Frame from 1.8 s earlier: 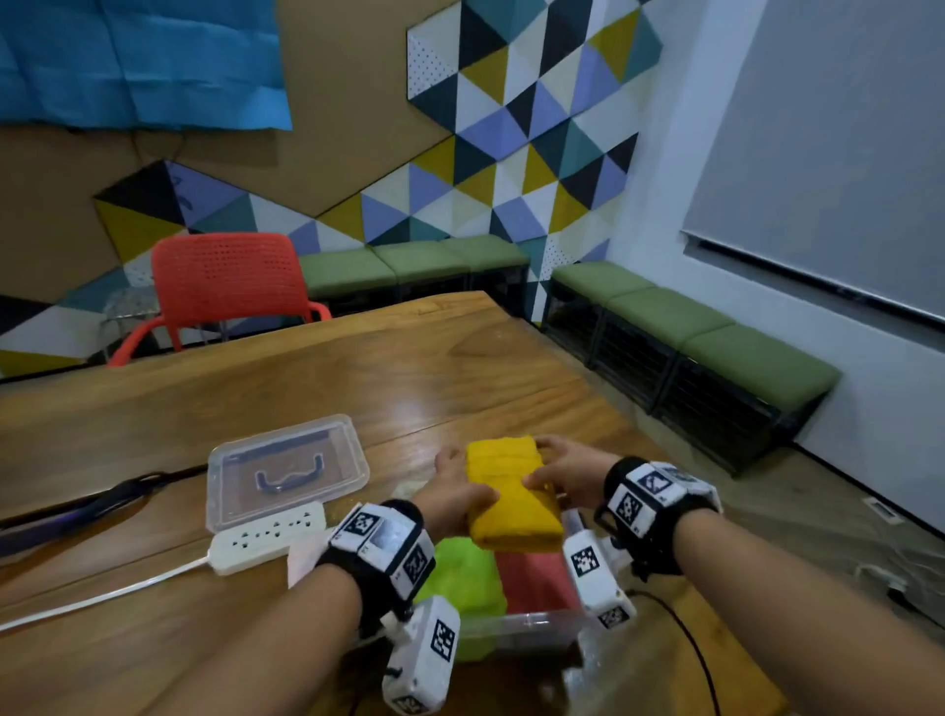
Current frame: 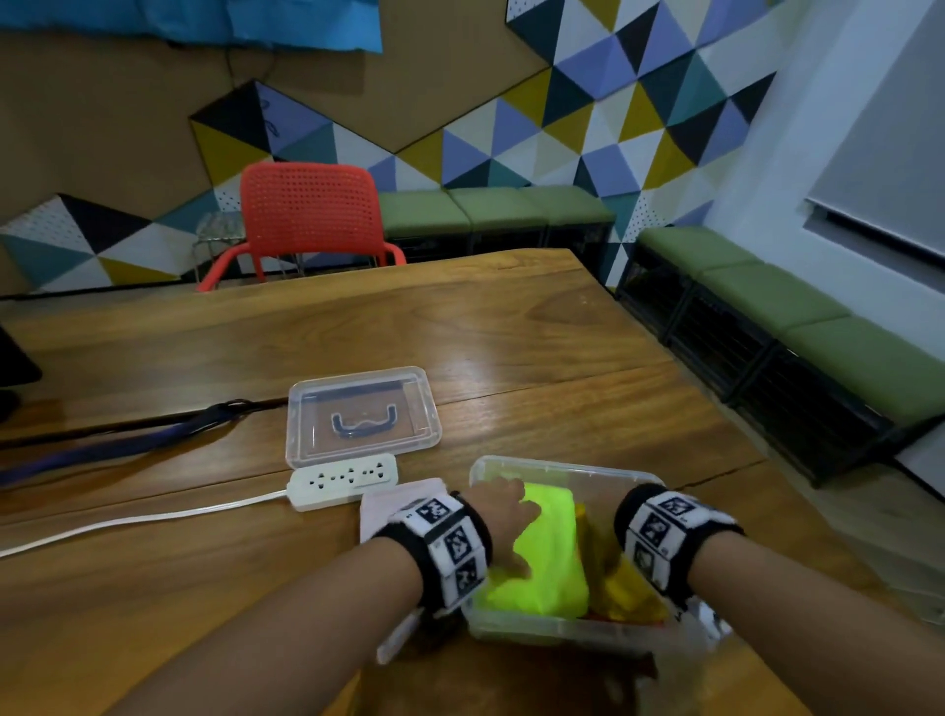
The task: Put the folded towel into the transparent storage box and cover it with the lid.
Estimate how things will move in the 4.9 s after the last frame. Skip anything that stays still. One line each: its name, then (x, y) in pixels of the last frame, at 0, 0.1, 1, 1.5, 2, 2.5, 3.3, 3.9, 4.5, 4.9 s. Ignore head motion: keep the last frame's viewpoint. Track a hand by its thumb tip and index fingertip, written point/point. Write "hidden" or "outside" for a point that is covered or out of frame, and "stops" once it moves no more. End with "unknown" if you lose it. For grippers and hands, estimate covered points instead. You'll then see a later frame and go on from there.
yellow folded towel: hidden (614, 587) (643, 576) (643, 576) hidden hidden hidden hidden hidden hidden
pale pink patterned folded towel: (393, 511) (393, 511) (387, 473) (583, 473) (630, 546) (615, 555) (606, 546) (634, 554) stops
transparent lid with black handle: (363, 415) (363, 415) (363, 415) (363, 415) (363, 415) (363, 415) (363, 415) (363, 415) (362, 418) (361, 374)
neon green folded towel: hidden (527, 551) (510, 565) (539, 533) stops

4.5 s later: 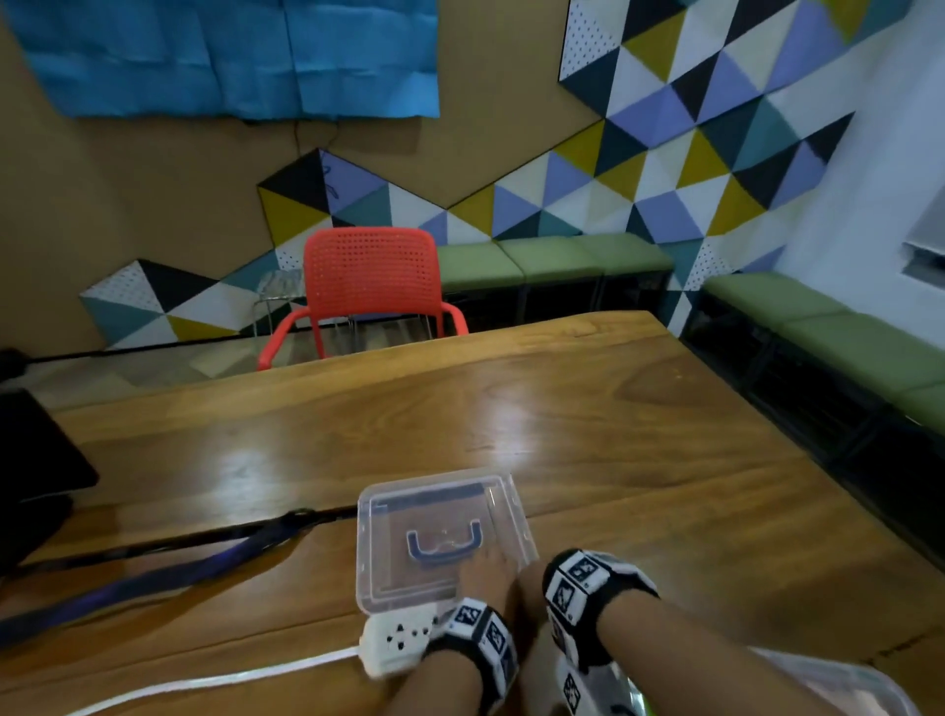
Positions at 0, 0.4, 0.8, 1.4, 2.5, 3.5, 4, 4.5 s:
transparent lid with black handle: (444, 537) (451, 493) (605, 454) outside (670, 606) (656, 611) (642, 618) (598, 657)
transparent storage box: (834, 691) (834, 691) (834, 691) (834, 691) (834, 691) (658, 681) (637, 674) outside
left hand: (500, 574)/(496, 555) (497, 492)/(507, 480) (509, 436)/(492, 418) (662, 646)/(647, 617) (575, 552)/(555, 511) (543, 634)/(535, 547) unknown
right hand: (529, 594)/(526, 576) (545, 497)/(531, 483) (728, 410)/(738, 408) outside (789, 600)/(790, 567) (785, 614)/(772, 594) (780, 636)/(761, 600) (715, 646)/(708, 633)

